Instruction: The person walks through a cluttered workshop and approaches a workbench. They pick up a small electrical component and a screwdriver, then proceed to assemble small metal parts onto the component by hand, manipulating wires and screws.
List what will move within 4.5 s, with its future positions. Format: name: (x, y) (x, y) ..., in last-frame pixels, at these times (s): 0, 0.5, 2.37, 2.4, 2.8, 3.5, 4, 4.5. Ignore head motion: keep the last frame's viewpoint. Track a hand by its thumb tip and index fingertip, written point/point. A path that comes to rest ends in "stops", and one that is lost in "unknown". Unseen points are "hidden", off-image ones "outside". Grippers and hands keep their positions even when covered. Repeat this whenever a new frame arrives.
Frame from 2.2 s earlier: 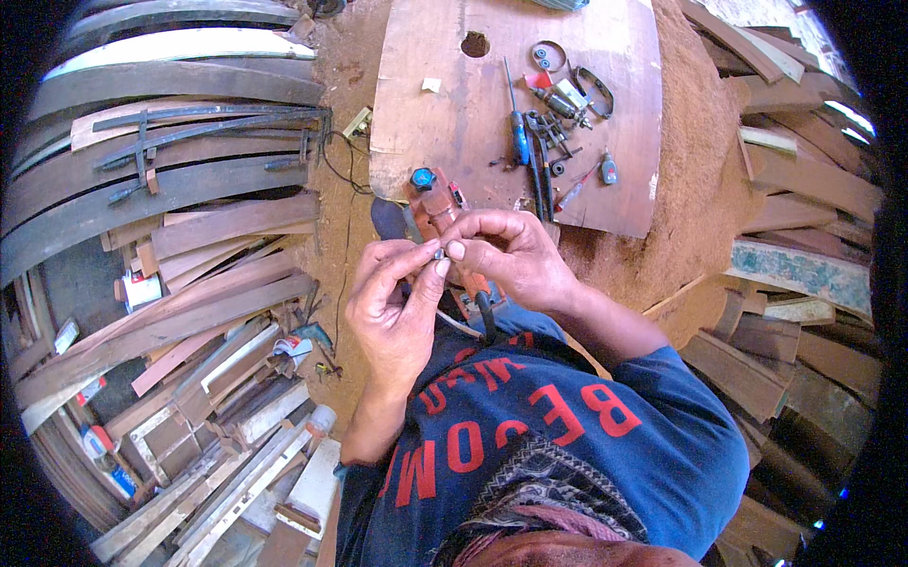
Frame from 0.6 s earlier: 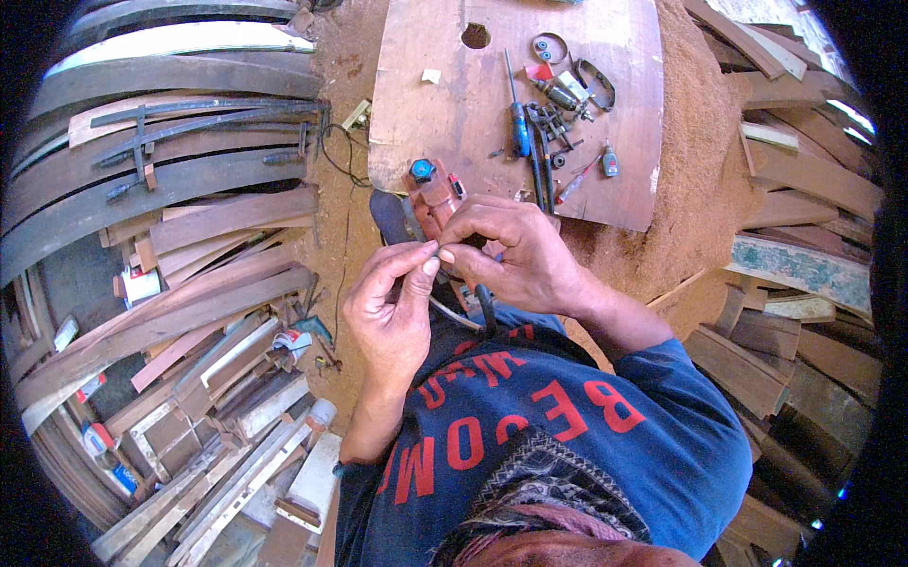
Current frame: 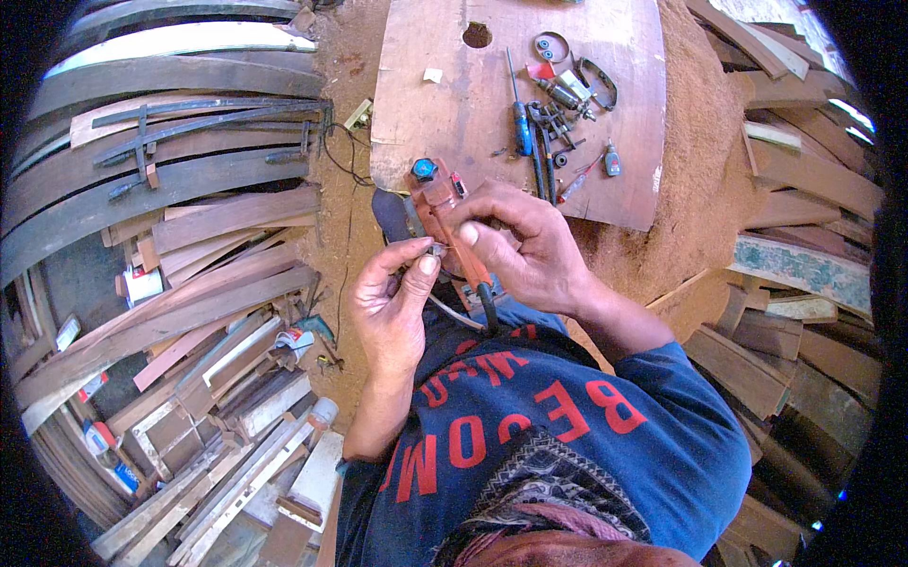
small metal electrical component: (437, 249) (440, 252) hidden hidden (449, 245) (422, 248) (425, 234) (431, 244)
tiny metal clip: hidden hidden hidden hidden hidden hidden (477, 161) (454, 227)
left hand: (430, 261)/(422, 243) (434, 262)/(428, 244) (444, 259)/(435, 211) (443, 258)/(435, 211) (444, 257)/(445, 243) (419, 256)/(412, 243) (423, 245)/(420, 223) (423, 255)/(422, 230)
right hand: (463, 235)/(456, 224) (453, 262)/(455, 247) (452, 280)/(453, 261) (452, 278)/(453, 260) (464, 250)/(463, 236) (511, 141)/(508, 138) (484, 171)/(483, 162) (464, 237)/(456, 225)

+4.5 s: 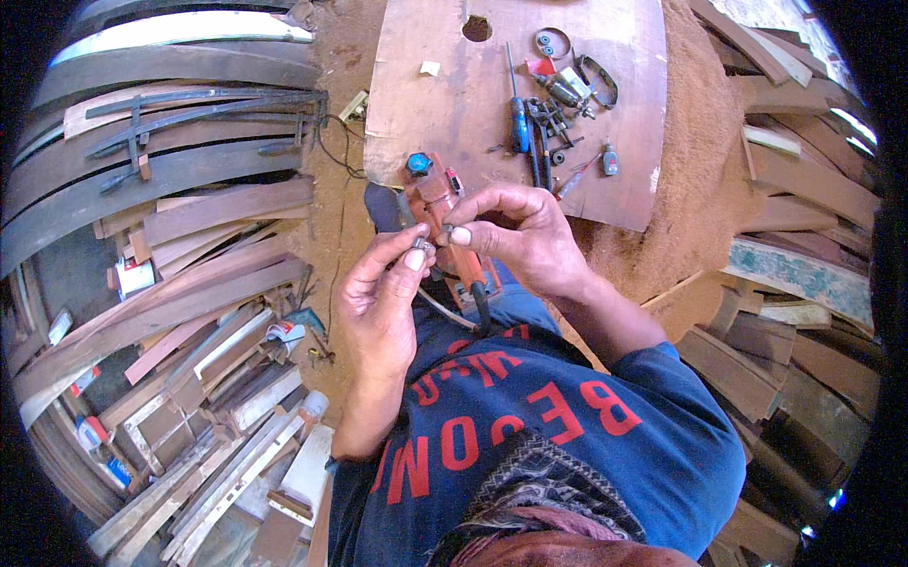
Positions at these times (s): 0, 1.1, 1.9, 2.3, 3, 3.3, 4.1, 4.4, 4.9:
small metal electrical component: (423, 245) (425, 250) (428, 246) (424, 240) (411, 244) (406, 247) (407, 265) (408, 273) (421, 292)
tiny metal clip: (447, 228) (433, 245) (433, 239) (434, 235) hidden hidden hidden hidden hidden
left hand: (414, 256)/(414, 231) (419, 263)/(416, 241) (424, 261)/(417, 241) (412, 252)/(419, 233) (403, 252)/(406, 234) (401, 258)/(403, 240) (403, 275)/(400, 264) (401, 278)/(401, 267) (419, 297)/(416, 291)
right hand: (457, 239)/(449, 226) (437, 251)/(440, 235) (440, 243)/(444, 224) (443, 241)/(452, 224) (500, 121)/(492, 106) (501, 125)/(498, 111) (422, 276)/(419, 261) (419, 291)/(413, 272) (436, 298)/(429, 290)

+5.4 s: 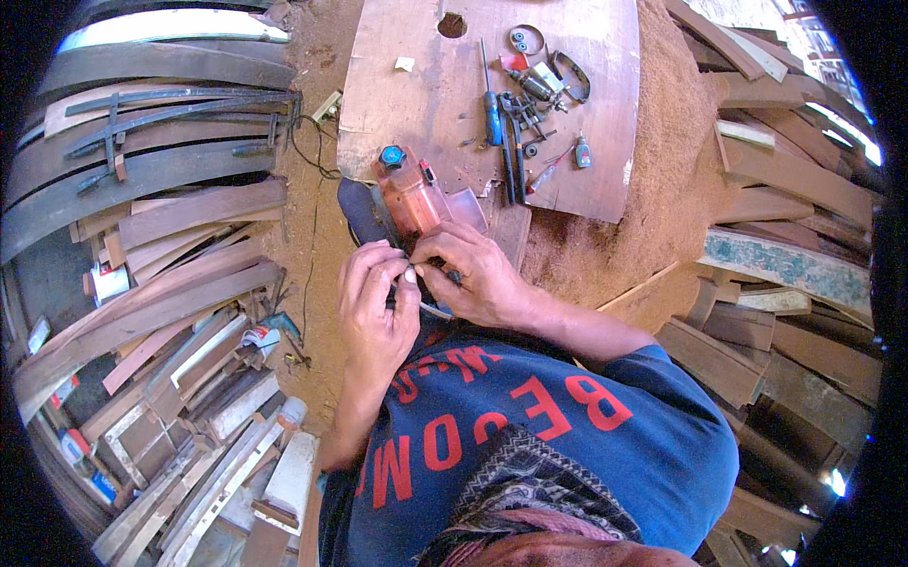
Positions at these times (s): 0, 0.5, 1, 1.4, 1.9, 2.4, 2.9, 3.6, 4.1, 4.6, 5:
orange electric planer: (423, 207) (423, 206) (406, 240) (413, 246) (415, 241) (410, 245) (405, 251) (409, 250) (410, 248) (413, 245) (415, 241)
small metal electrical component: (413, 266) (475, 181) (466, 204) (440, 263) (435, 267) (426, 270) hidden hidden (427, 275) (426, 275) hidden
left hand: (405, 271)/(402, 263) (451, 224)/(399, 193) (392, 253)/(367, 212) (388, 264)/(376, 221) (384, 257)/(371, 223) (373, 262)/(359, 233) (377, 265)/(367, 234) (377, 264)/(366, 234) (374, 266)/(358, 236) (372, 268)/(355, 238) (373, 274)/(357, 244)
right hand: (425, 268)/(421, 258) (482, 182)/(481, 179) (475, 209)/(474, 203) (450, 265)/(448, 262) (443, 268)/(442, 268) (438, 272)/(438, 263) (438, 279)/(436, 270) (440, 276)/(434, 270) (439, 279)/(434, 272) stops

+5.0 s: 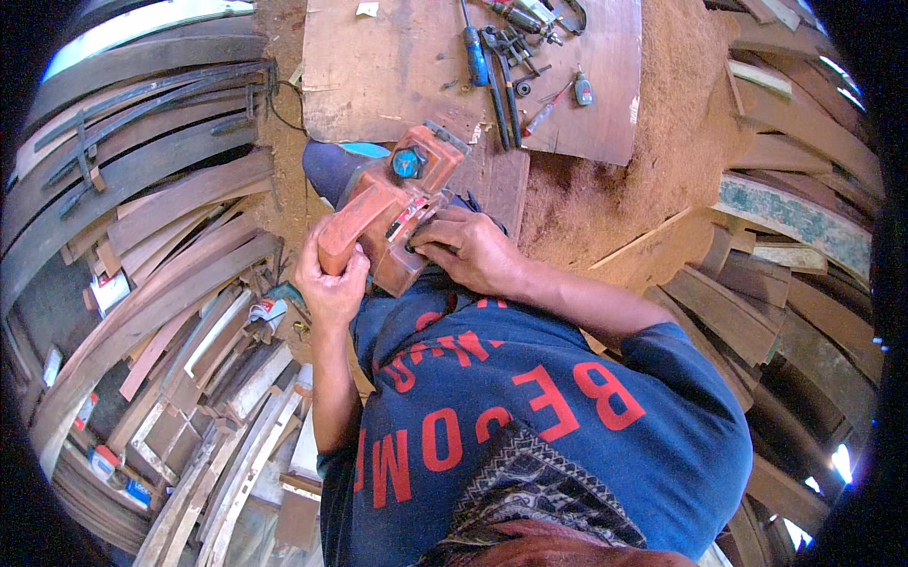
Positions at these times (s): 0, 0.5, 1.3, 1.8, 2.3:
left hand: (353, 248)/(332, 218) (358, 253)/(339, 221) (360, 246)/(344, 210) (359, 228)/(346, 192) (360, 229)/(347, 193)
right hand: (427, 253)/(420, 244) (435, 257)/(429, 249) (438, 257)/(426, 245) (430, 249)/(417, 227) (433, 243)/(419, 223)

